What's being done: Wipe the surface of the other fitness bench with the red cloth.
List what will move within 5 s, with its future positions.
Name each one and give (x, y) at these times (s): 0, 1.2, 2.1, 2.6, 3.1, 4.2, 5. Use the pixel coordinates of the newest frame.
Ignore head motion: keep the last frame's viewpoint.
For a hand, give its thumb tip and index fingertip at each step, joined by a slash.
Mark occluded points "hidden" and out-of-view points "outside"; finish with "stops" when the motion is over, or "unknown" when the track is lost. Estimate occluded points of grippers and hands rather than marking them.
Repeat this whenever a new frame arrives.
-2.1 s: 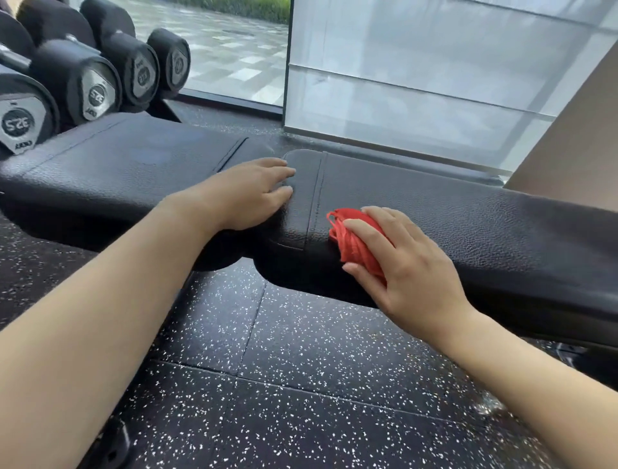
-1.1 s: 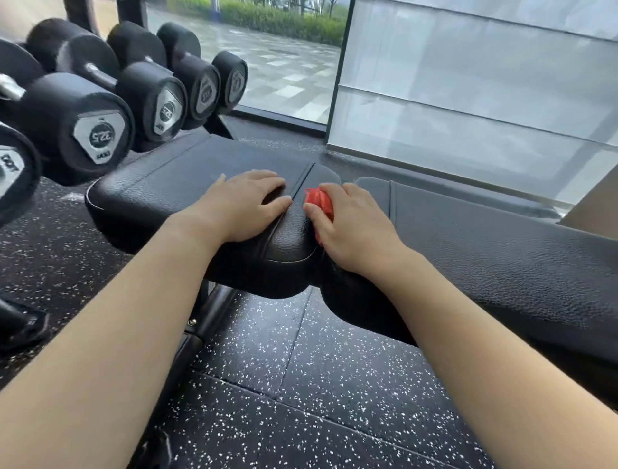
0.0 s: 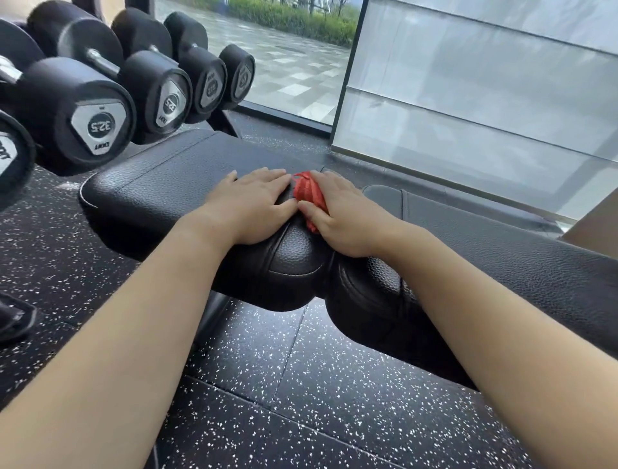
red cloth: (309, 196) (292, 188) (272, 184) (250, 142) (240, 166) (217, 187) (192, 132)
left hand: (299, 196)/(294, 169) (273, 201)/(265, 169) (264, 195)/(258, 174) (251, 183)/(236, 164) (219, 175)/(210, 155) (192, 177)/(188, 156) (176, 166)/(172, 141)
right hand: (299, 200)/(309, 168) (283, 193)/(290, 160) (264, 191)/(264, 160) (240, 146)/(251, 138) (233, 168)/(236, 143) (207, 197)/(205, 166) (184, 133)/(186, 120)

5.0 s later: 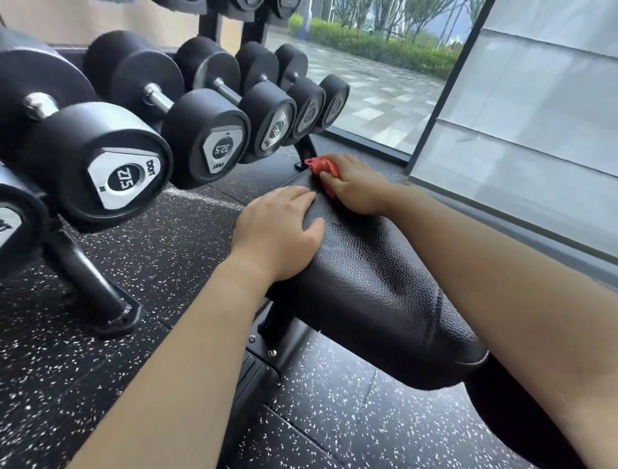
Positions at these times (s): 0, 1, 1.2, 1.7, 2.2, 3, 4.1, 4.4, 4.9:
red cloth: (323, 170) (293, 177) (269, 214) (270, 243) (465, 331) (429, 265) (563, 316) (576, 341) hidden
left hand: (323, 212)/(316, 183) (254, 215)/(253, 192) (219, 209)/(223, 189) (241, 201)/(245, 181) (376, 225)/(379, 206) (413, 236)/(415, 217) (467, 274)/(468, 250) (522, 314)/(508, 285) unknown
right hand: (319, 172)/(318, 158) (284, 179)/(285, 169) (267, 218)/(258, 194) (266, 267)/(264, 217) (458, 355)/(453, 290) (423, 266)/(427, 235) (551, 330)/(536, 281) (573, 360)/(552, 318) unknown

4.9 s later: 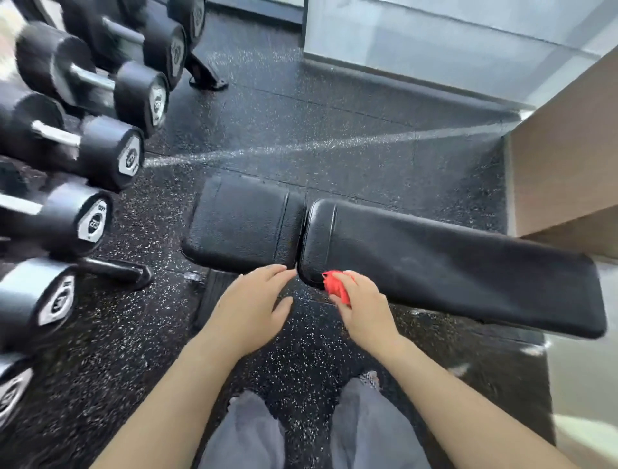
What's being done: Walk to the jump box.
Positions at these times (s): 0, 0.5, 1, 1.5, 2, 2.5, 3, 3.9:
red cloth: (335, 286) (353, 298) (388, 371) (440, 438) outside hidden hidden hidden
left hand: (291, 293)/(297, 262) (288, 319)/(301, 251) (342, 404)/(324, 309) outside/(340, 398) outside unknown
right hand: (330, 294)/(332, 270) (340, 313)/(343, 267) (376, 393)/(359, 323) outside/(391, 420) outside unknown

